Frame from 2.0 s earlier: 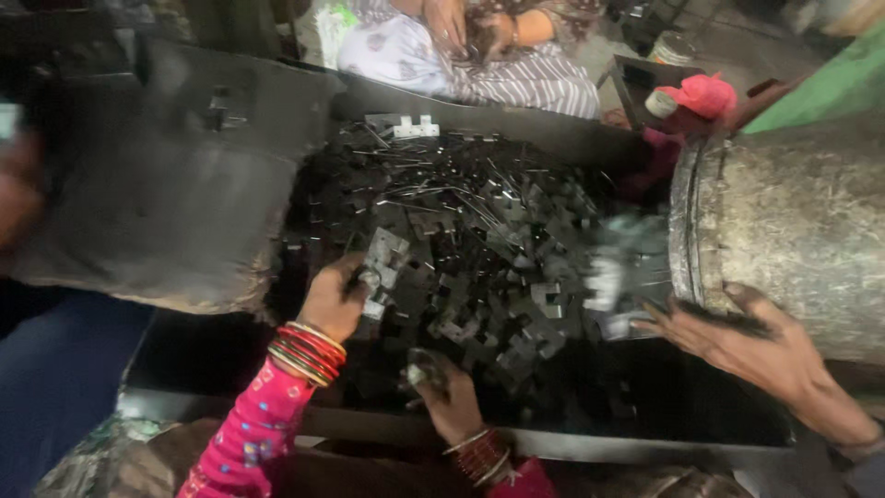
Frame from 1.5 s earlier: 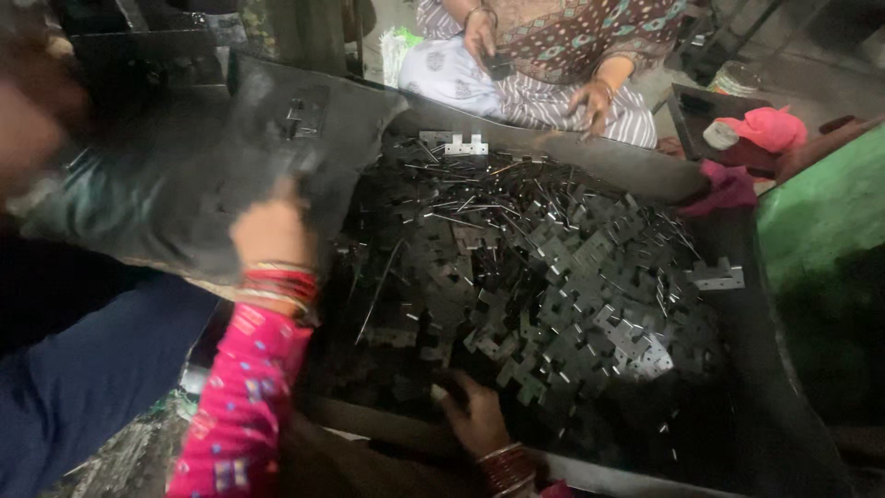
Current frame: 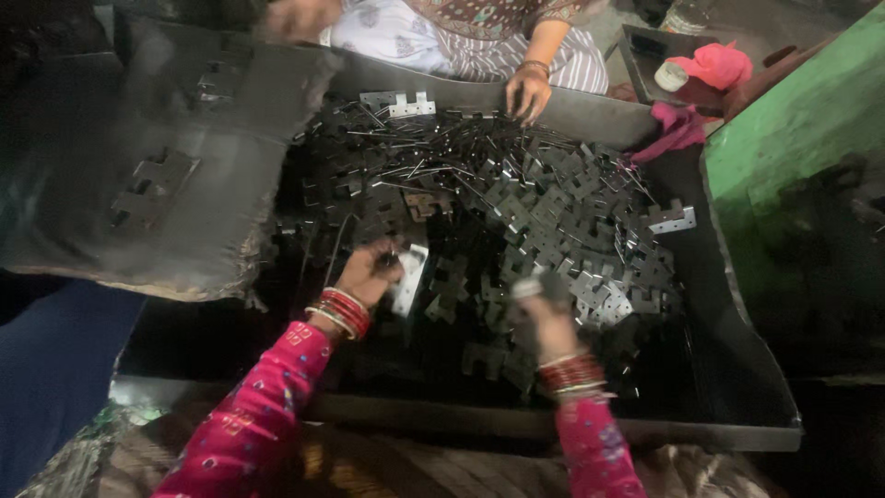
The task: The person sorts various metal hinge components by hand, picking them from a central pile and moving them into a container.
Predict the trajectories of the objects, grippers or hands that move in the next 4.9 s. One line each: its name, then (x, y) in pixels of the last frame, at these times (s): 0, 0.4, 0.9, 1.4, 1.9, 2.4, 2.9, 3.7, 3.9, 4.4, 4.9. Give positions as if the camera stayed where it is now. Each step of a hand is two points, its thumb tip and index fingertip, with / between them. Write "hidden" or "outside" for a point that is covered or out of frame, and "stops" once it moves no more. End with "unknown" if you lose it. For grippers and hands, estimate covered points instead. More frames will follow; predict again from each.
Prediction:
notched steel hinge leaf: (408, 278) (384, 287) (398, 270) (439, 272) (439, 272) (306, 232) (163, 189) hidden hidden hidden hidden
steel hinge leaf with pin: hidden hidden hidden hidden (542, 317) (537, 336) (593, 340) (475, 315) (561, 321) (458, 278) hidden
notched steel hinge leaf: hidden hidden hidden hidden hidden hidden hidden (393, 286) (384, 248) (447, 278) hidden
left hand: (404, 267)/(406, 251) (370, 276)/(367, 250) (413, 311)/(401, 264) (421, 295)/(428, 265) (407, 291)/(418, 255) (189, 188)/(178, 160) (416, 303)/(420, 290) (394, 267)/(393, 247) (382, 237)/(389, 231) (427, 303)/(423, 283) (213, 195)/(174, 152)
right hand: (532, 295)/(525, 294) (436, 352)/(440, 354) (518, 294)/(501, 292) (487, 337)/(496, 323) (549, 312)/(556, 298) (558, 317)/(553, 307) (619, 318)/(603, 311) (470, 323)/(470, 309) (557, 302)/(550, 292) (488, 312)/(476, 313) (517, 319)/(544, 293)

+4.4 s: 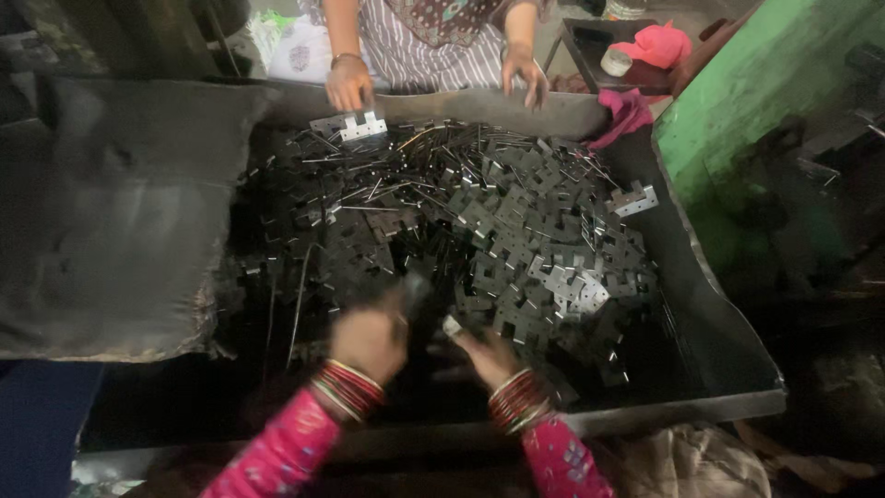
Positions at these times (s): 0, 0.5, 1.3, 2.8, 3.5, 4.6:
steel hinge leaf with pin: hidden hidden hidden hidden (574, 239) (528, 297)
left hand: (393, 323)/(386, 304) (149, 252)/(99, 215) (373, 277)/(372, 267) (104, 300)/(55, 287) (415, 306)/(412, 282) (330, 274)/(336, 249)
right hand: (456, 322)/(445, 324) (488, 322)/(509, 292) (437, 364)/(427, 343) (496, 311)/(515, 284) (590, 280)/(591, 261) (509, 314)/(506, 302)

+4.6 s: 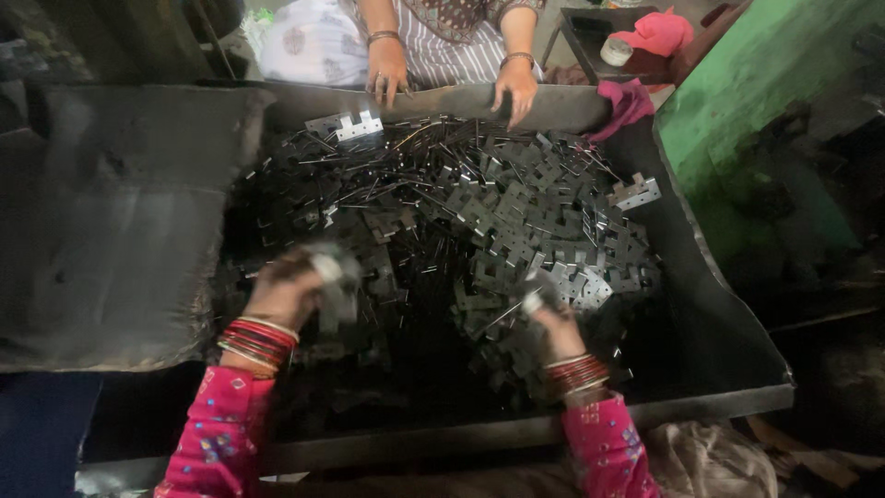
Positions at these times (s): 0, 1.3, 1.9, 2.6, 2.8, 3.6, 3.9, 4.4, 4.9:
steel hinge leaf with pin: (532, 300) (79, 261) hidden hidden hidden hidden hidden hidden hidden
notched steel hinge leaf: (336, 281) (62, 258) hidden hidden hidden hidden hidden hidden hidden
shiny steel hinge leaf: hidden hidden (363, 285) (390, 305) (218, 219) hidden hidden hidden hidden
notched steel hinge leaf: hidden hidden hidden hidden hidden hidden hidden (318, 269) (404, 300)
dark steel hinge leaf: hidden hidden hidden hidden hidden (418, 303) (412, 289) (449, 279) (421, 292)
left hand: (332, 279)/(338, 254) (322, 297)/(315, 301) (344, 294)/(341, 268) (389, 318)/(381, 311) (230, 276)/(214, 270) (345, 323)/(338, 311) (339, 320)/(332, 295) (309, 264)/(301, 248) (418, 329)/(407, 306)
right hand: (513, 317)/(510, 305) (510, 285)/(511, 268) (427, 304)/(433, 296) (428, 301)/(421, 299) (443, 302)/(464, 293) (543, 270)/(507, 255) (390, 311)/(404, 297) (442, 289)/(451, 283) (442, 292)/(430, 293)

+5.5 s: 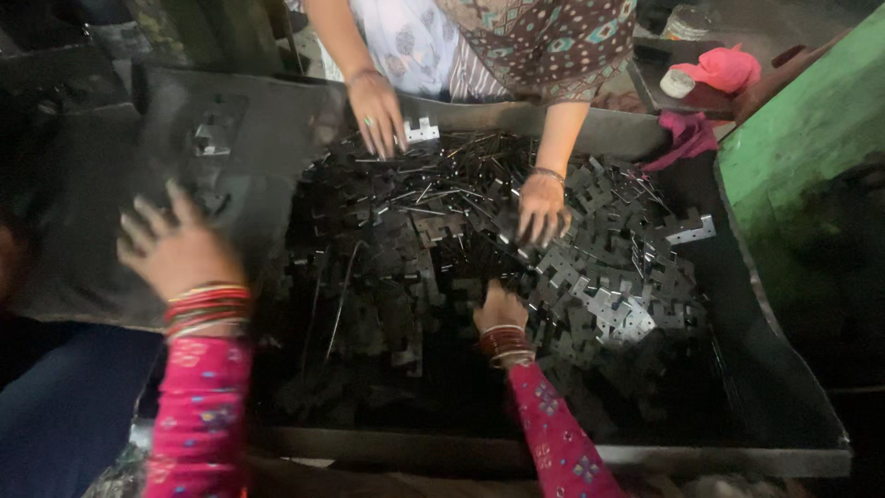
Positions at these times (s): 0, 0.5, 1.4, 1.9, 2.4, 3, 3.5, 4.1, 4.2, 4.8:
notched steel hinge leaf: (320, 268) (168, 232) (168, 232) (168, 232) hidden hidden hidden hidden hidden hidden
dark steel hinge leaf: (332, 264) (191, 234) (191, 234) (191, 234) hidden hidden hidden hidden hidden hidden
notched steel hinge leaf: hidden hidden (417, 260) (374, 226) (200, 202) hidden hidden hidden hidden hidden
steel hinge leaf with pin: hidden (516, 295) (543, 317) (386, 230) (212, 205) hidden hidden hidden hidden hidden
notched steel hinge leaf: hidden hidden hidden hidden hidden hidden (328, 229) (387, 257) (386, 254) (342, 232)
steel hinge leaf with pin: hidden hidden hidden hidden hidden (518, 313) (584, 306) hidden hidden hidden
left hand: (218, 222)/(184, 184) (395, 309)/(387, 312) (404, 269)/(410, 255) (356, 244)/(352, 232) (198, 209)/(173, 178) (395, 296)/(391, 293) (329, 223)/(337, 211) (385, 258)/(380, 244) (388, 253)/(386, 240) (343, 262)/(339, 257)
right hand: (473, 307)/(494, 291) (509, 284)/(499, 279) (565, 281)/(550, 279) (487, 317)/(508, 329) (503, 335)/(521, 312) (556, 325)/(540, 297) (588, 293)/(582, 273) (502, 278)/(509, 277) (532, 275)/(528, 279) (508, 325)/(533, 323)

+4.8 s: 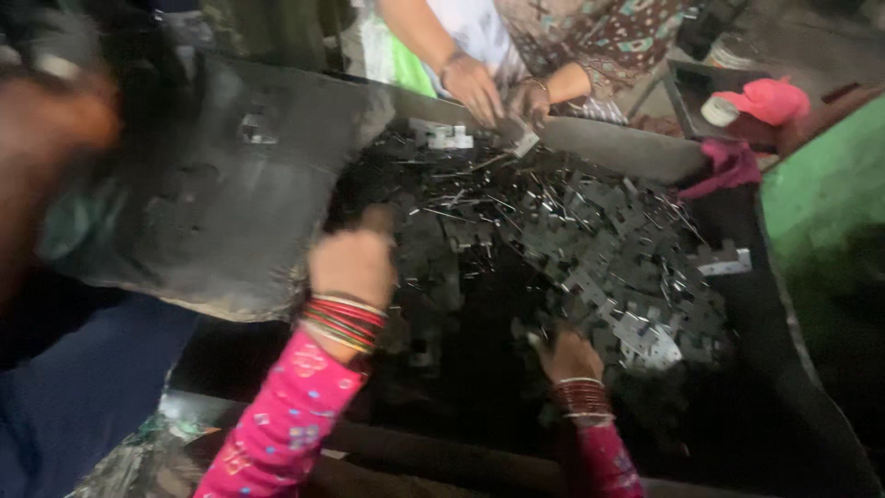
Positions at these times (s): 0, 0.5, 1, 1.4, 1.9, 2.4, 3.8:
notched steel hinge leaf: (376, 228) (218, 225) (218, 225) (218, 225) (218, 225) hidden hidden
notched steel hinge leaf: hidden hidden hidden (438, 290) (414, 253) (483, 303) hidden
steel hinge leaf with pin: hidden hidden (654, 304) (512, 334) (588, 342) (494, 304) hidden
left hand: (374, 258)/(371, 253) (348, 229)/(325, 212) (423, 299)/(418, 297) (447, 297)/(439, 290) (416, 250)/(423, 242) (471, 315)/(469, 294) (419, 327)/(425, 313)
right hand: (529, 336)/(554, 336) (532, 341)/(557, 333) (665, 329)/(670, 311) (506, 339)/(518, 334) (604, 317)/(595, 312) (529, 342)/(532, 341) (494, 345)/(508, 341)

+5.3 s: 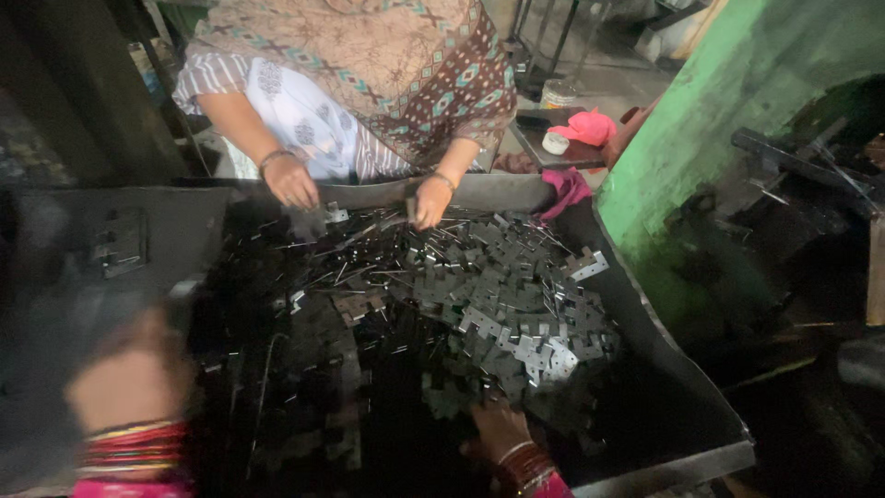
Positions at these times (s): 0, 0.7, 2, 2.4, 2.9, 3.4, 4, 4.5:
shiny steel hinge leaf: hidden hidden (514, 360) (487, 401) (531, 366) (471, 391) (402, 384) hidden
notched steel hinge leaf: hidden hidden hidden hidden hidden (421, 410) (391, 387) hidden
left hand: (175, 348)/(157, 328) (342, 446)/(342, 431) (374, 408)/(377, 389) (386, 411)/(390, 394) (399, 490)/(408, 475) (409, 428)/(413, 403) (375, 411)/(379, 392) (106, 352)/(66, 348)
right hand: (467, 451)/(473, 412) (469, 429)/(478, 390) (550, 382)/(522, 370) (479, 400)/(483, 396) (531, 378)/(516, 355) (464, 400)/(464, 397) (462, 399)/(451, 392) (466, 437)/(489, 425)

